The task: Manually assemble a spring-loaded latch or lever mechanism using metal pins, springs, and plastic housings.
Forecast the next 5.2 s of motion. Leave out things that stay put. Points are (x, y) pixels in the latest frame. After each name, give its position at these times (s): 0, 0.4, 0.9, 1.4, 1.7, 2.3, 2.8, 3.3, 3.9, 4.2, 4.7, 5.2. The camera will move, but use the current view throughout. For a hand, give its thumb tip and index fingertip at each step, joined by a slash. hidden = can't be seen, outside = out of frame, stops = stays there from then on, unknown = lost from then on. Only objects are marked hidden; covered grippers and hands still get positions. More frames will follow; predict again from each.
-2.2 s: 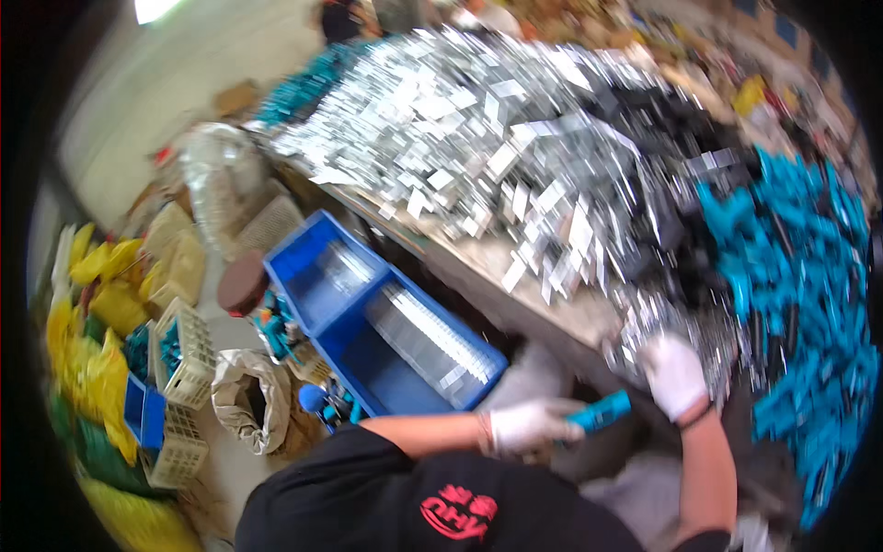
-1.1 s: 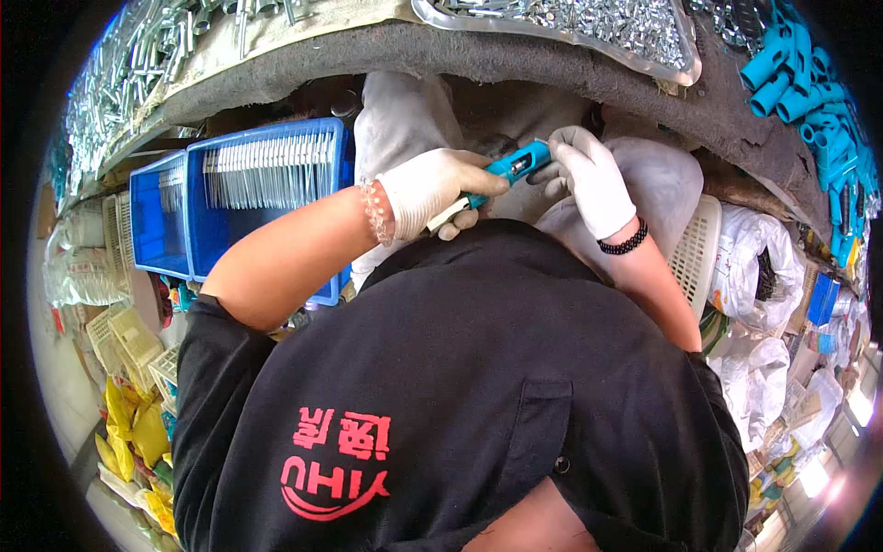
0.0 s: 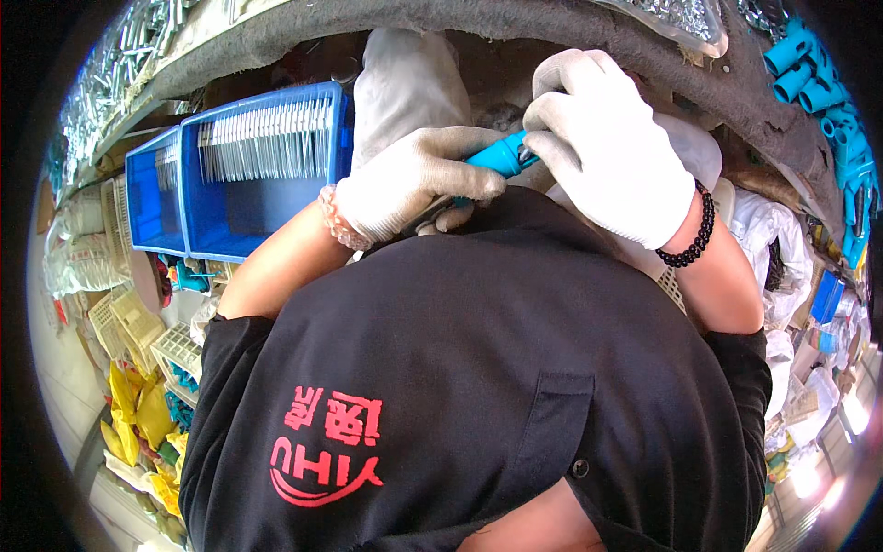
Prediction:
teal plastic housing with metal tube: (499, 157) (498, 155) (500, 168) (535, 109) (537, 81) (560, 1) (578, 13) (595, 39) (503, 48) (493, 39) (512, 30) (526, 24)
small metal stud: hidden hidden hidden hidden hidden outside (602, 23) hidden hidden hidden hidden hidden
left hand: (501, 186)/(515, 166) (501, 181)/(514, 166) (505, 201)/(523, 166) (500, 122)/(525, 96) (522, 117)/(536, 79) outside (566, 27)/outside (569, 95)/(564, 16) (474, 16)/(521, 55) (462, 12)/(517, 46) (483, 2)/(536, 58) outside/(573, 26)
right hand: (538, 139)/(545, 128) (538, 143)/(541, 128) (534, 194)/(545, 170) (653, 42)/outside outside outside (609, 40)/(618, 24) (584, 83)/(595, 62) outside outside outside (563, 40)/(571, 26)

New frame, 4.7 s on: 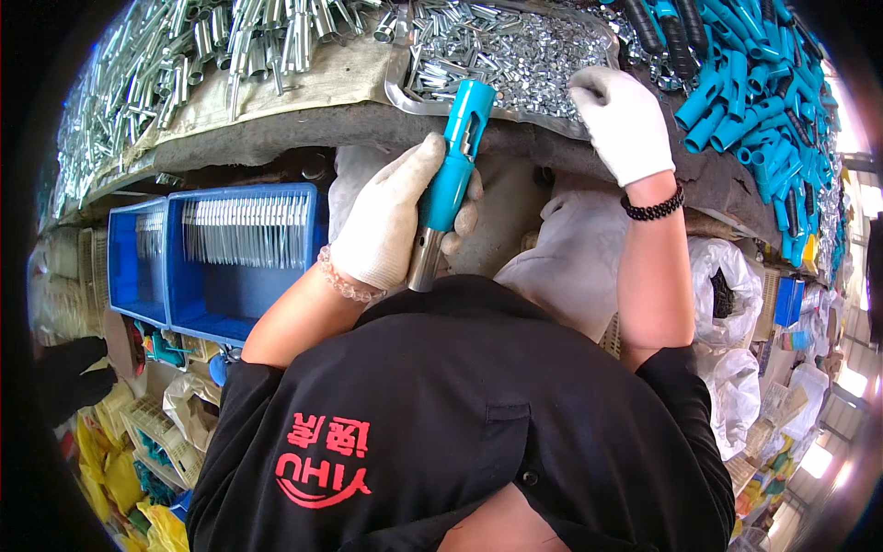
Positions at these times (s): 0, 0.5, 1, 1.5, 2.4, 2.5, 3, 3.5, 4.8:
teal plastic housing with metal tube: (457, 156) (467, 151) (396, 99) (409, 157) (477, 221) (490, 209) (493, 180) (489, 192) (449, 229)
black plastic sleeve: hidden hidden outside outside (514, 195) (519, 189) (508, 174) (510, 185) (472, 226)
metal coil spring: hidden hidden hidden hidden hidden hidden (656, 108) (562, 172) hidden
left hand: (436, 135)/(475, 175) (431, 123)/(500, 149) (354, 87)/(428, 105) (381, 139)/(426, 172) (475, 216)/(491, 204) (493, 227)/(494, 211) (506, 203)/(495, 178) (506, 232)/(489, 163) (476, 261)/(470, 215)
right hand: (577, 90)/(579, 80) (492, 164)/(498, 152) (392, 222)/(400, 252) outside (489, 206)/(540, 183) (490, 201)/(538, 183) (677, 132)/(679, 121) (591, 136)/(589, 143) (606, 220)/(645, 121)

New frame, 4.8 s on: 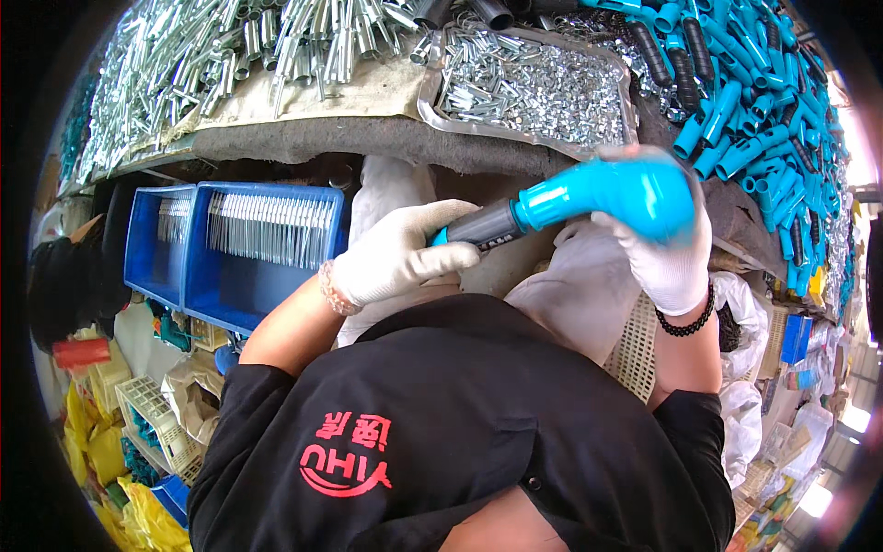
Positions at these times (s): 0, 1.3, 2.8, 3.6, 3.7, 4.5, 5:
teal plastic housing with metal tube: (462, 233) (436, 308) (479, 280) (468, 274) (459, 263) (434, 218) (430, 224)
black plastic sleeve: (483, 226) (482, 302) (508, 282) (498, 277) (487, 265) (360, 211) (357, 219)
teal pistol-grip handle: (621, 196) (606, 238) (612, 271) (587, 277) (577, 269) (254, 196) (262, 202)
left hand: (484, 261)/(483, 224) (470, 282)/(478, 336) (473, 284)/(498, 253) (483, 286)/(496, 260) (481, 278)/(489, 252) (412, 199)/(459, 178) (416, 212)/(450, 198)
right hand: (602, 227)/(638, 138) (570, 283)/(572, 277) (665, 206)/(623, 152) (613, 250)/(579, 217) (640, 231)/(607, 195) (658, 138)/(657, 114) (525, 259)/(539, 231)

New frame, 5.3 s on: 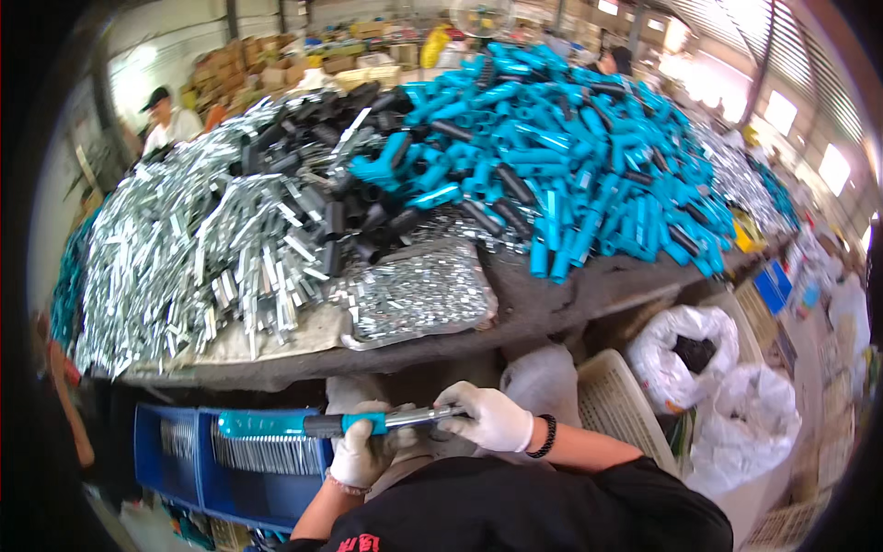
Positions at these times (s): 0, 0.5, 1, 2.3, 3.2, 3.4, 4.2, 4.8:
teal plastic housing with metal tube: (364, 424) (378, 432) (385, 435) (397, 426) (452, 394) (446, 405) hidden hidden
black plastic sleeve: (324, 426) (336, 434) (344, 436) (359, 428) (464, 386) (458, 395) hidden hidden
teal pistol-grip handle: (258, 425) (267, 429) (273, 433) (285, 416) (495, 370) (485, 379) hidden hidden
left hand: (365, 424)/(383, 407) (378, 429)/(391, 413) (386, 431)/(399, 415) (416, 429)/(423, 414) (424, 357)/(418, 338) (424, 359)/(418, 341) (445, 403)/(448, 382) (454, 409)/(454, 405)
right hand: (441, 421)/(443, 406) (454, 431)/(454, 415) (469, 422)/(466, 412) (468, 442)/(475, 417) (489, 377)/(495, 359) (479, 382)/(486, 373) (458, 396)/(460, 394) (459, 411)/(465, 413)

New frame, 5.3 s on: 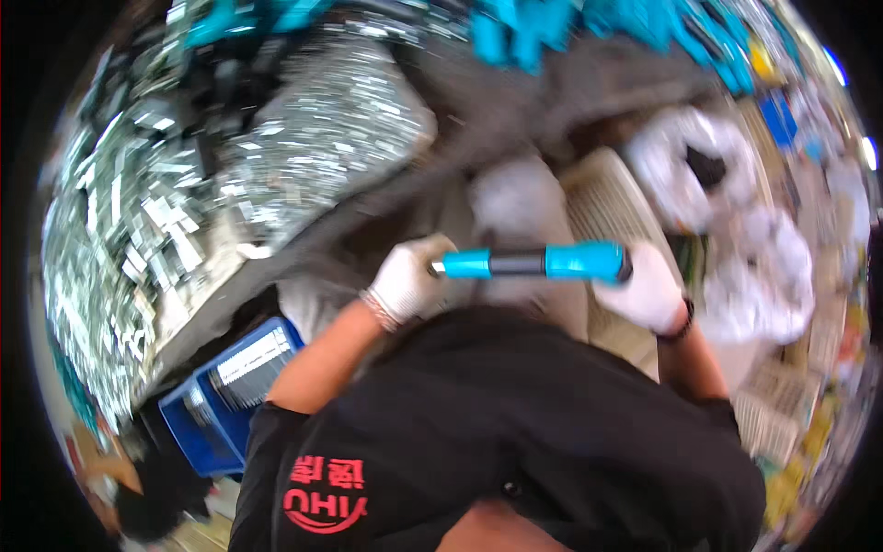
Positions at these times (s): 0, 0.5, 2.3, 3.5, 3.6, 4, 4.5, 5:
teal plastic housing with metal tube: (469, 264) (576, 275) hidden hidden hidden hidden hidden hidden
black plastic sleeve: (517, 264) (588, 292) hidden hidden hidden hidden hidden hidden
teal pistol-grip handle: (590, 261) (604, 313) hidden hidden hidden hidden hidden hidden
slotted metal tube: hidden hidden hidden (320, 291) (327, 307) (361, 298) (316, 305) (340, 338)
left hand: (446, 270)/(454, 255) (353, 292)/(358, 276) (243, 295)/(234, 278) (292, 322)/(308, 281) (308, 327)/(328, 282) (385, 314)/(364, 288) (313, 321)/(317, 322) (333, 359)/(312, 317)
right hand: (608, 276)/(613, 261) (603, 319)/(606, 318) outside (408, 239)/(400, 225) (404, 298)/(390, 280) (344, 204)/(355, 179) (362, 162)/(346, 140) (344, 303)/(354, 273)

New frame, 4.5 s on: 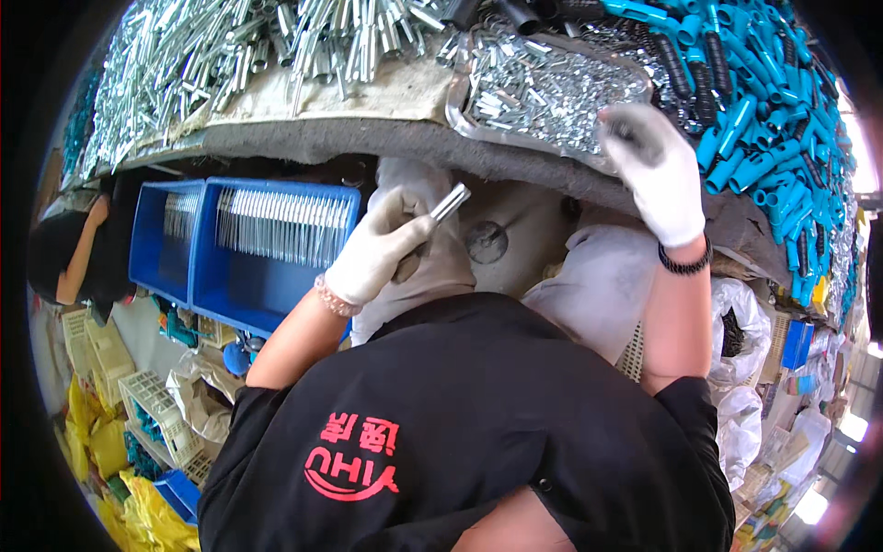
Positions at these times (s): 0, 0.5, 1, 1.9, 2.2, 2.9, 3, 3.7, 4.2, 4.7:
slotted metal tube: (441, 210) (430, 255) (218, 219) (421, 200) (458, 237) (487, 258) (494, 261) (499, 242) (480, 249) (472, 259)
metal coil spring: hidden (464, 227) (458, 206) (449, 169) (500, 217) (523, 248) (528, 252) (529, 232) (519, 222) (524, 239)
flat metal strip: hidden hidden hidden (449, 232) (557, 227) (531, 248) (535, 251) (536, 227) (529, 218) (532, 236)
left hand: (429, 221)/(424, 224) (409, 270)/(409, 216) (238, 217)/(235, 217) (419, 247)/(420, 234) (447, 252)/(447, 228) (475, 270)/(469, 254) (476, 271)/(469, 256) (472, 255)/(469, 245) (456, 247)/(466, 243) (462, 246)/(463, 249)
right hand: (603, 144)/(604, 118) (503, 230)/(494, 210) (529, 220)/(520, 208) (441, 255)/(435, 227) (585, 232)/(587, 227) (542, 239)/(537, 243) (544, 237)/(533, 245) (636, 205)/(638, 195) (757, 158)/(782, 175) (613, 224)/(613, 212)

